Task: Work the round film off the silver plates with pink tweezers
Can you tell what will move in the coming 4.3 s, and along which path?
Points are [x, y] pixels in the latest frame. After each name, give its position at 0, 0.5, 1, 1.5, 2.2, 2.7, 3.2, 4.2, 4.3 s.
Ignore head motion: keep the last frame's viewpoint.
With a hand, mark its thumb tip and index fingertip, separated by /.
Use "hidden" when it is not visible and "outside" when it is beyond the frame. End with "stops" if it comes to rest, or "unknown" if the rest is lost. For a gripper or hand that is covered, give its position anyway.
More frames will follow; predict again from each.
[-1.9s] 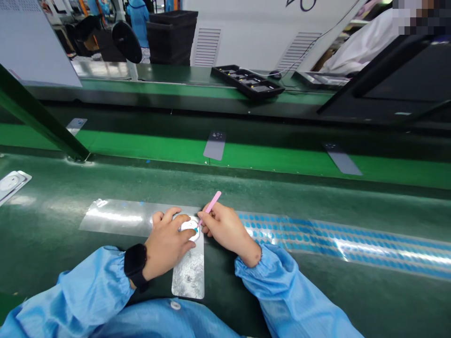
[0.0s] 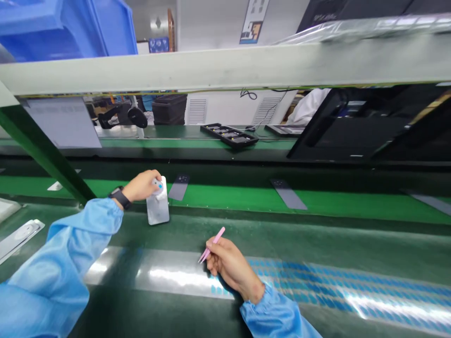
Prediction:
pink tweezers: [212, 244] [212, 245] [211, 246] [211, 244] [210, 243] [232, 233] [225, 253] [215, 250] [209, 253]
silver phone back plate: [158, 201] [99, 187] stops
silver phone back plate: [179, 187] [179, 187] [162, 172] [163, 180] [151, 181] [173, 282] [191, 316] [180, 313] [183, 316]
left hand: [156, 188]/[160, 183] [180, 188]/[177, 183] [160, 176]/[160, 173] [159, 186]/[158, 182] [144, 179]/[150, 171] [154, 276]/[161, 260] [184, 296]/[187, 272] [190, 294]/[195, 271] [191, 297]/[194, 272]
right hand: [204, 240]/[207, 251] [203, 241]/[205, 250] [200, 240]/[204, 249] [200, 241]/[204, 248] [200, 239]/[204, 247] [218, 233]/[223, 239] [211, 256]/[218, 261] [201, 253]/[208, 261] [195, 255]/[200, 263]

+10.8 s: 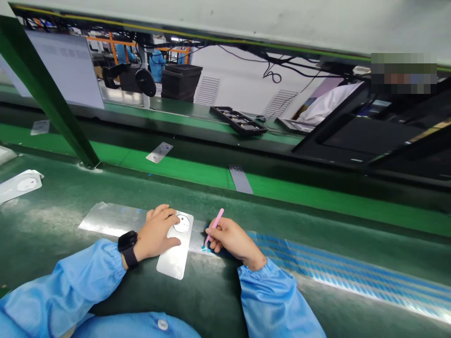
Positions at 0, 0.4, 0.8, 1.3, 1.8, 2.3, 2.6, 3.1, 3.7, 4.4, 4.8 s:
pink tweezers: [214, 227] [215, 221] [204, 216] [202, 217] [203, 216] [202, 217] [207, 214] [207, 213] [211, 212] stops
silver phone back plate: [175, 245] [177, 257] [178, 255] [179, 255] [178, 255] [179, 256] [180, 256] [181, 257] [180, 254] [161, 166] [144, 151]
left hand: [175, 241]/[178, 226] [182, 256]/[183, 232] [184, 254]/[187, 234] [184, 256]/[188, 234] [184, 254]/[187, 235] [182, 252]/[189, 243] [183, 252]/[190, 241] [181, 251]/[189, 242] [181, 248]/[187, 234] [161, 165]/[164, 164] [162, 157]/[158, 154]
right hand: [201, 230]/[207, 236] [202, 220]/[207, 229] [194, 218]/[196, 225] [194, 219]/[196, 226] [194, 220]/[196, 226] [193, 220]/[195, 226] [195, 216]/[198, 222] [195, 214]/[199, 220] [199, 209]/[203, 217] [206, 206]/[207, 217] [206, 205]/[206, 217]

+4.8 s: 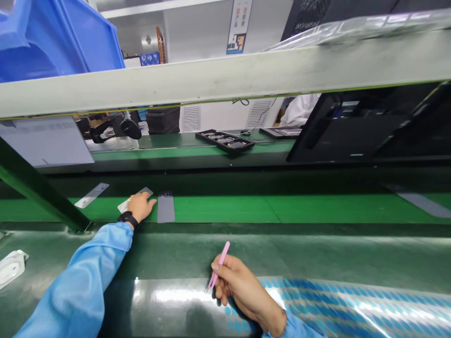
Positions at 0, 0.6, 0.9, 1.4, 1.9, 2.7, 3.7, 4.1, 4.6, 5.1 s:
pink tweezers: [219, 265] [220, 265] [228, 264] [237, 262] [232, 260] [217, 271] [217, 272] [217, 272] [222, 270] [222, 268]
silver phone back plate: [135, 200] [88, 211] stops
silver phone back plate: [166, 207] [166, 235] [167, 251] outside outside outside outside outside outside outside
left hand: [156, 200]/[151, 197] [162, 199]/[164, 192] [153, 241]/[158, 231] [176, 324]/[180, 312] outside/[202, 315] outside/[204, 303] outside/[204, 303] outside/[205, 312] outside/[205, 311] [201, 337]/[205, 312]
right hand: [209, 260]/[214, 273] [206, 263]/[212, 270] [214, 262]/[221, 269] [222, 266]/[229, 273] [217, 262]/[225, 272] [203, 274]/[210, 286] [207, 277]/[210, 287] [206, 277]/[209, 285] [206, 269]/[214, 281] [208, 271]/[213, 280]

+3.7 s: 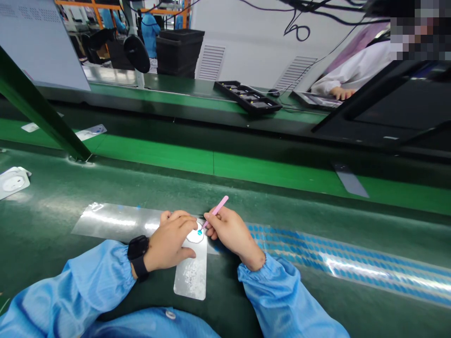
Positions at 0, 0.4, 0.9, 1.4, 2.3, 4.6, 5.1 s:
pink tweezers: [215, 212] [215, 212] [220, 210] [220, 210] [227, 210] [239, 207] [235, 212]
silver phone back plate: [191, 260] [191, 259] [192, 259] [194, 259] [194, 260] [101, 134] [101, 134]
silver phone back plate: hidden hidden hidden hidden hidden [60, 211] [183, 251]
small stack of silver plates: [13, 181] [13, 181] [13, 181] [13, 181] [13, 181] [81, 213] [73, 214]
left hand: [194, 255]/[198, 231] [195, 256]/[198, 237] [193, 254]/[198, 236] [192, 251]/[198, 237] [194, 246]/[197, 226] [63, 199]/[57, 173] [178, 245]/[181, 213]
right hand: [204, 214]/[206, 221] [204, 214]/[206, 220] [206, 208]/[211, 218] [207, 210]/[210, 217] [210, 209]/[215, 218] [225, 205]/[229, 210] [220, 214]/[224, 218]

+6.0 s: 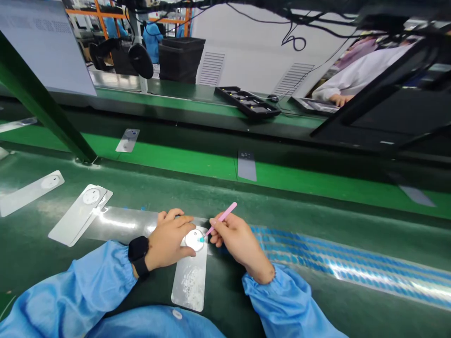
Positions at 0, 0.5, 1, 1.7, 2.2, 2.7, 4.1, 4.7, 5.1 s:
pink tweezers: [221, 219] [218, 221] [219, 220] [218, 221] [217, 220] [216, 220] [228, 217] [230, 215] [240, 214]
silver phone back plate: [190, 269] [190, 267] [190, 267] [190, 267] [191, 266] [192, 267] [192, 258] [137, 135] [137, 135]
silver phone back plate: [247, 165] [247, 165] [247, 165] [247, 165] [247, 165] [247, 165] [247, 165] [179, 151] [181, 173]
left hand: [194, 256]/[195, 232] [197, 255]/[198, 232] [196, 255]/[197, 233] [194, 254]/[197, 241] [193, 253]/[194, 245] [193, 253]/[198, 246] [181, 230]/[189, 217] [174, 151]/[170, 145] [174, 146]/[174, 140]
right hand: [208, 218]/[212, 226] [205, 220]/[208, 229] [205, 220]/[209, 230] [206, 222]/[208, 230] [206, 223]/[208, 230] [205, 223]/[206, 228] [218, 213]/[219, 224] [222, 210]/[221, 221] [228, 210]/[228, 219]

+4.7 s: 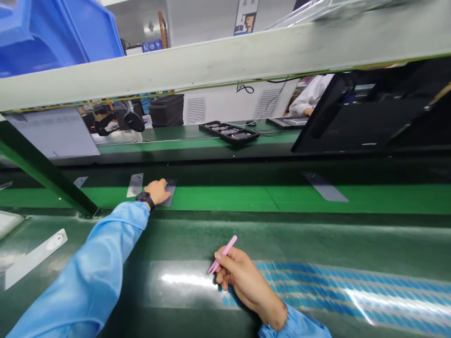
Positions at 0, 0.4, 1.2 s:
silver phone back plate: [168, 192] [169, 216] [175, 319]
left hand: [166, 191]/[162, 186] [164, 187]/[165, 182] [172, 291]/[177, 292]
right hand: [211, 250]/[216, 263] [217, 249]/[222, 259] [217, 265]/[223, 270]

